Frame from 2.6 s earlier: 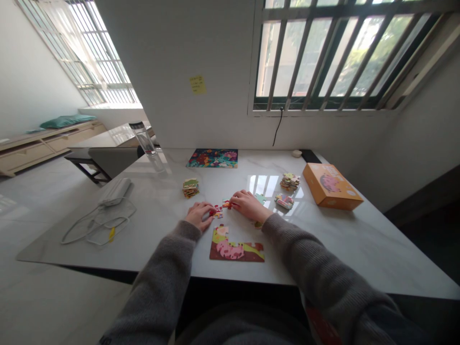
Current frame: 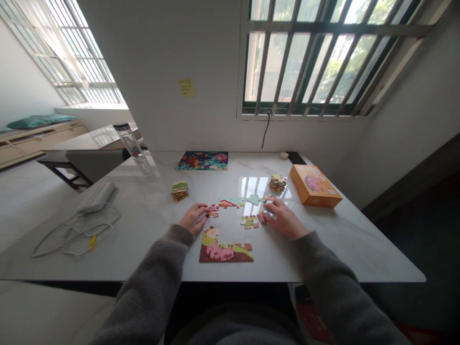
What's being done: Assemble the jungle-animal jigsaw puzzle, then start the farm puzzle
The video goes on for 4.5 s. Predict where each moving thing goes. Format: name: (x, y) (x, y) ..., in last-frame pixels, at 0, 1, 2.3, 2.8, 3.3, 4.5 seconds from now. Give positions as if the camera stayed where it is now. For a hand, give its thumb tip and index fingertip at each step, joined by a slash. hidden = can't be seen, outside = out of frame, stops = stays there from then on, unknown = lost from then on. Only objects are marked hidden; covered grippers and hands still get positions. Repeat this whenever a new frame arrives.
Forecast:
red barn-window puzzle piece: (212, 211) (209, 210) (231, 228) stops
dark red barn-wall puzzle piece: (264, 217) (240, 214) (233, 216) (232, 218) (234, 217) (243, 217)
left hand: (205, 217)/(210, 213) (209, 217)/(212, 205) (229, 238)/(230, 223) (229, 238)/(230, 225) (229, 238)/(230, 225) (229, 230)/(231, 219)
right hand: (265, 214)/(264, 210) (241, 214)/(238, 208) (234, 215)/(231, 209) (231, 220)/(229, 216) (238, 221)/(234, 220) (244, 210)/(234, 206)

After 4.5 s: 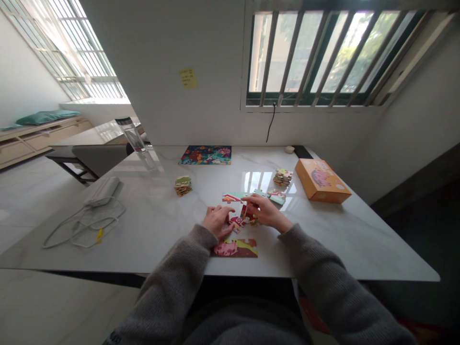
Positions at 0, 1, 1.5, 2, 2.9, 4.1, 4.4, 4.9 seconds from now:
red barn-window puzzle piece: (235, 224) (233, 222) (232, 221) (233, 221) (198, 208) (200, 204) stops
dark red barn-wall puzzle piece: (247, 212) (250, 213) (249, 216) (251, 214) (220, 218) (213, 218) stops
left hand: (233, 225)/(234, 213) (231, 228)/(235, 217) (231, 228)/(234, 219) (228, 229)/(233, 217) (198, 213)/(201, 208) (212, 221)/(215, 218) stops
right hand: (247, 206)/(238, 201) (251, 204)/(242, 200) (254, 218)/(255, 210) (255, 221)/(256, 214) (224, 228)/(225, 216) (219, 222)/(216, 215) stops

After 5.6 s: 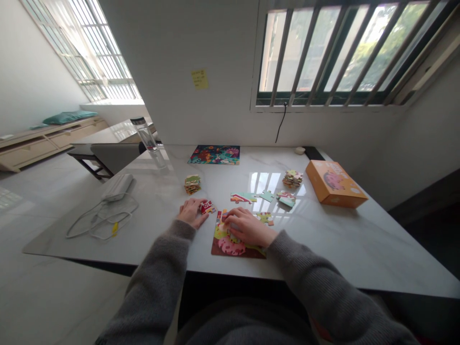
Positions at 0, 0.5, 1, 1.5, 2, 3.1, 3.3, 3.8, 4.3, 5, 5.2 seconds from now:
red barn-window puzzle piece: (206, 206) (209, 202) (227, 198) (227, 199) stops
mint corner puzzle piece with red stripe: (287, 199) (287, 199) (287, 199) (287, 199) (287, 199) (287, 199) (287, 199) (288, 200) (287, 200) (239, 212) (236, 210)
left hand: (207, 214)/(207, 201) (208, 206)/(207, 195) (225, 197)/(224, 195) (224, 198)/(224, 197) (222, 199)/(225, 199) (224, 209)/(224, 204) (224, 208)/(224, 203) (222, 207)/(223, 204) (222, 207)/(224, 203) (239, 211)/(235, 212) (239, 209)/(236, 210)
right hand: (230, 229)/(225, 226) (230, 229)/(224, 226) (243, 213)/(235, 204) (239, 213)/(234, 204) (236, 219)/(228, 210) (234, 224)/(226, 214) (242, 214)/(234, 204) (287, 203)/(285, 195) (286, 207)/(284, 195) (240, 219)/(237, 207) (242, 213)/(244, 216)

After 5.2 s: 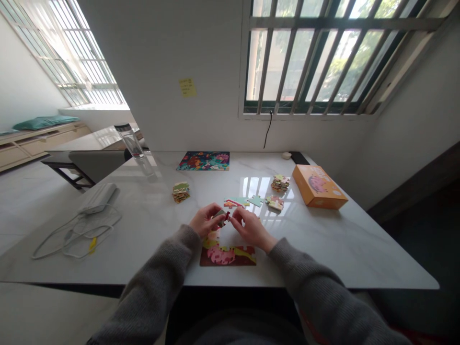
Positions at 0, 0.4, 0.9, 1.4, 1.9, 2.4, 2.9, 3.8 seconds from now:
mint corner puzzle piece with red stripe: (224, 218) (229, 208) (214, 200) (216, 202) stops
left hand: (227, 216)/(225, 217) (227, 220)/(228, 204) (211, 207)/(214, 197) (212, 205)/(216, 203) (212, 206)/(216, 205) (212, 207)/(216, 206) (212, 211)/(220, 207) (215, 211)/(221, 207)
right hand: (231, 219)/(233, 222) (235, 211)/(238, 218) (239, 213)/(237, 213) (239, 216)/(234, 216) (231, 213)/(227, 212) (223, 218)/(219, 208) (224, 217)/(219, 207) (235, 207)/(231, 205)

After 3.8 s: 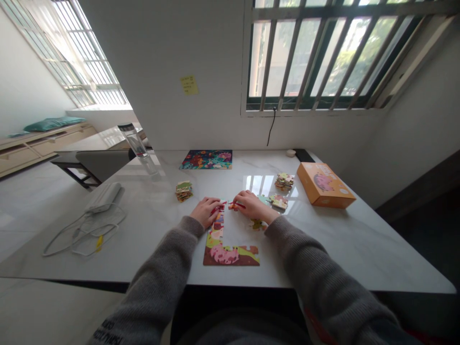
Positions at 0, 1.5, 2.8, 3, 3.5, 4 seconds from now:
right hand: (238, 206)/(234, 205) (241, 215)/(231, 207) (250, 205)/(245, 197) (263, 201)/(260, 194) (259, 207)/(256, 200) (258, 206)/(257, 199)

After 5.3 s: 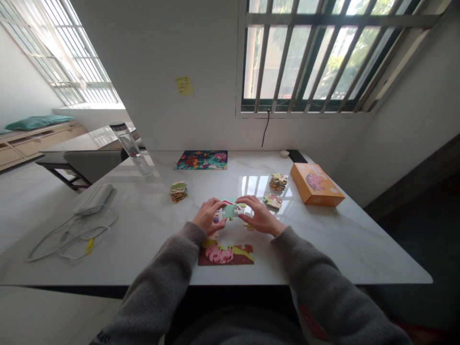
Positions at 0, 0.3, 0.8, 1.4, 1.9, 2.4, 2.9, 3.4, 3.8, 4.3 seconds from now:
brown and lime green puzzle piece: (273, 200) (273, 200) (273, 200) (273, 200) (274, 201) (256, 225) (258, 250) (256, 254) (256, 253) (260, 254)
left hand: (223, 218)/(227, 206) (223, 217)/(226, 205) (217, 214)/(220, 210) (217, 215)/(220, 210) (217, 216)/(220, 210) (217, 216)/(220, 210) (239, 254)/(250, 252) (244, 257)/(253, 258) (243, 261)/(255, 258) (245, 262)/(256, 258)
right hand: (239, 214)/(235, 205) (236, 220)/(234, 214) (247, 211)/(243, 206) (277, 206)/(276, 201) (276, 205)/(277, 201) (257, 235)/(252, 227) (268, 257)/(258, 248) (270, 262)/(259, 257) (269, 262)/(258, 258) (273, 227)/(265, 224)

